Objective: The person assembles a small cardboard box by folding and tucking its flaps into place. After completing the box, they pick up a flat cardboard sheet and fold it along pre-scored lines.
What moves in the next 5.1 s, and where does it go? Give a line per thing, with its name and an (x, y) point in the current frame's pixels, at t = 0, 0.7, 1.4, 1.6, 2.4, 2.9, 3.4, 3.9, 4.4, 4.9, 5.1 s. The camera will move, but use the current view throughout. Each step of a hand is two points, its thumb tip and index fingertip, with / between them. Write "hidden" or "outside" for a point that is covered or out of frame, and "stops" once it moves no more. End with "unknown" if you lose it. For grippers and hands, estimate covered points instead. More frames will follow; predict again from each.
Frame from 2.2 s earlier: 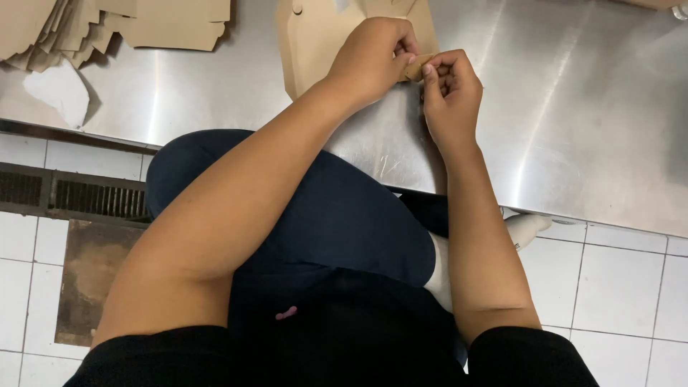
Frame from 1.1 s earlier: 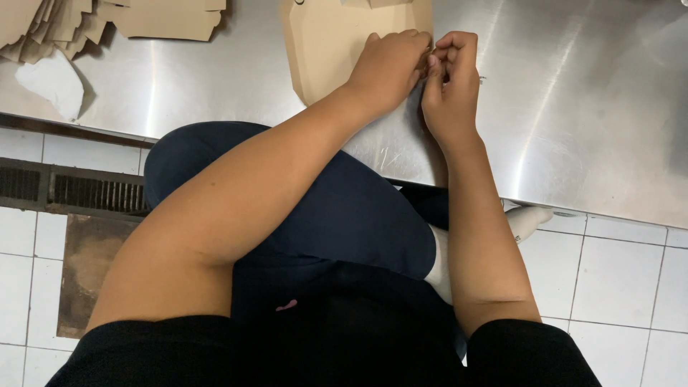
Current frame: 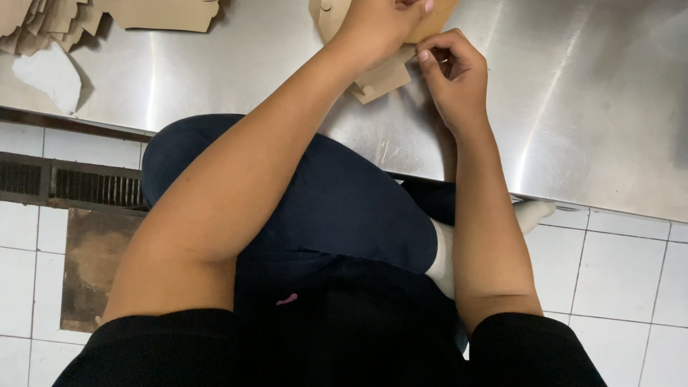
small brown cardboard box: (387, 32) (392, 31) (391, 28) (392, 28) (383, 5) (405, 23) outside outside (447, 4) (444, 13) (445, 13)
left hand: outside/(425, 9) (423, 26)/(422, 26) (424, 25)/(427, 25) (434, 26)/(434, 31) (409, 51)/(402, 48) (364, 49)/(376, 66) (418, 18)/(425, 36) (406, 32)/(398, 45) (416, 23)/(415, 48) (422, 24)/(407, 44) (426, 27)/(428, 44)
right hand: (421, 50)/(420, 51) (443, 29)/(449, 41) (450, 30)/(454, 35) (446, 30)/(450, 37) (457, 30)/(449, 34) (479, 26)/(455, 0) (414, 50)/(452, 10) (448, 45)/(440, 12) (432, 44)/(430, 51) (434, 45)/(438, 57) (432, 41)/(436, 52)

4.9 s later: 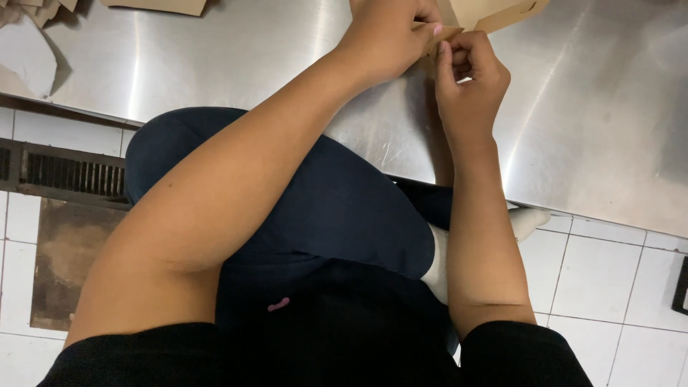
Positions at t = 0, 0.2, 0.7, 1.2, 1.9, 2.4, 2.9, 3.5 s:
small brown cardboard box: (457, 13) (458, 13) (440, 12) (441, 11) (427, 10) (470, 32) (447, 28) (467, 38)
left hand: (431, 23)/(416, 44) (436, 27)/(438, 45) (437, 1)/(421, 12) (445, 2)/(431, 8) (419, 33)/(408, 39) (395, 52)/(401, 70) (473, 69)/(410, 76) (447, 48)/(403, 49)
right hand: (444, 46)/(447, 59) (442, 42)/(446, 54) (455, 40)/(457, 30) (458, 38)/(451, 31) (444, 58)/(431, 44) (576, 34)/outside (484, 48)/(466, 31) (487, 30)/(470, 10)

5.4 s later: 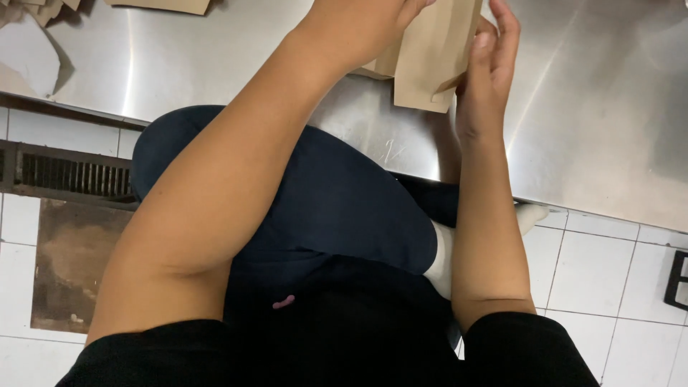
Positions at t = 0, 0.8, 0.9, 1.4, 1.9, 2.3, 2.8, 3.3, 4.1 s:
small brown cardboard box: (425, 43) (428, 17) (430, 15) (410, 25) (416, 25) (419, 28) (410, 37) (418, 41) (423, 35)
left hand: (444, 7)/(423, 2) (441, 10)/(429, 18) (442, 8)/(436, 12) (465, 25)/(468, 36) (466, 26)/(468, 23) (471, 27)/(468, 23) (471, 23)/(479, 12) (471, 26)/(472, 19) (467, 21)/(468, 4)
right hand: (484, 35)/(492, 2) (463, 38)/(464, 39) (468, 36)/(473, 32) (477, 36)/(469, 35) (482, 35)/(474, 39) (480, 29)/(476, 37) (490, 26)/(489, 34) (483, 29)/(481, 38) (471, 35)/(471, 23)

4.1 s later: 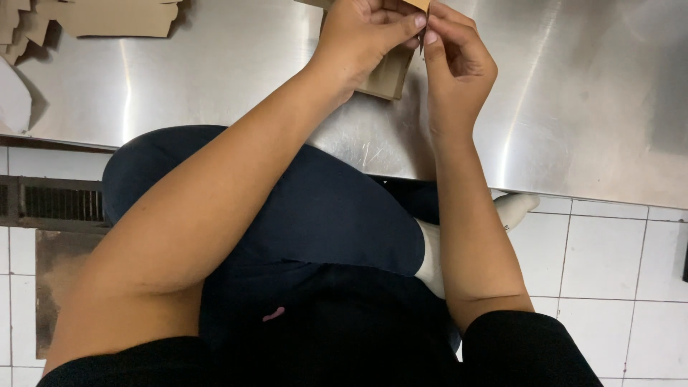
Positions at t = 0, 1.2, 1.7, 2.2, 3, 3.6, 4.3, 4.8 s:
small brown cardboard box: (382, 38) (374, 18) (397, 28) (372, 20) (362, 6) (355, 10) stops
left hand: (425, 19)/(423, 2) (390, 76)/(405, 87) (358, 75)/(368, 83) (399, 78)/(383, 51) (379, 40)/(374, 54) (392, 42)/(389, 53) (385, 43)/(385, 51) (386, 44)/(374, 50)
right hand: (429, 34)/(426, 21) (457, 24)/(457, 28) (462, 16)/(461, 27) (415, 48)/(414, 16) (402, 42)/(405, 52) stops

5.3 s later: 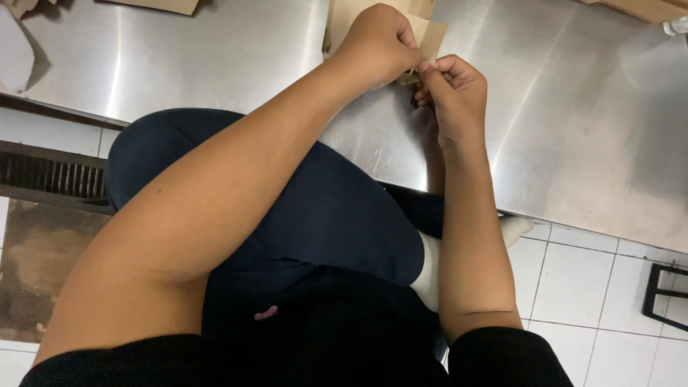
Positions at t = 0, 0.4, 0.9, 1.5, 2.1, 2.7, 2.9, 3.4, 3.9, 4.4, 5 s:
small brown cardboard box: (385, 27) (389, 24) (384, 22) (385, 22) (388, 21) (432, 23) (440, 20) (455, 7) (450, 7) (438, 9) (438, 31)
left hand: (414, 61)/(409, 62) (419, 57)/(418, 63) (418, 57)/(419, 65) (414, 48)/(418, 65) (433, 31)/(421, 63) (349, 37)/(372, 41) (353, 23)/(380, 30) (391, 12)/(400, 6) outside outside (402, 13)/(393, 17)
right hand: (421, 65)/(427, 77) (425, 59)/(431, 79) (426, 61)/(427, 72) (429, 57)/(426, 66) (430, 55)/(432, 56) (464, 64)/(493, 43) (461, 66)/(508, 19) (455, 57)/(485, 37) (455, 61)/(467, 53) (450, 63)/(448, 33) (424, 68)/(516, 4)

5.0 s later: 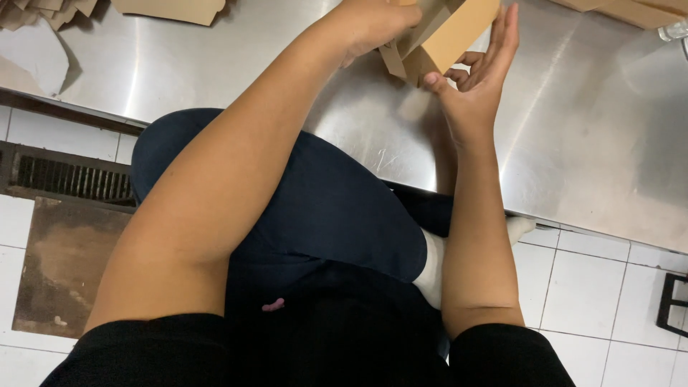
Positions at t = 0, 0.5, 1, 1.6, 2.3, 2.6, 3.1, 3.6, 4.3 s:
small brown cardboard box: (441, 34) (428, 37) (441, 37) (443, 38) (448, 46) (450, 49) (443, 57) (447, 50) (446, 46)
left hand: (406, 19)/(398, 22) (433, 17)/(439, 6) outside/(451, 19) outside/(457, 42) (458, 28)/(454, 13) (453, 12)/(454, 20) (456, 24)/(455, 38) outside/(424, 25) (408, 82)/(424, 38)
right hand: (428, 69)/(514, 8) (399, 86)/(475, 15) (415, 70)/(438, 30) (441, 58)/(431, 53) (490, 48)/(530, 23) (489, 51)/(492, 43) (496, 43)/(485, 40) (481, 58)/(482, 37) (443, 77)/(453, 36)

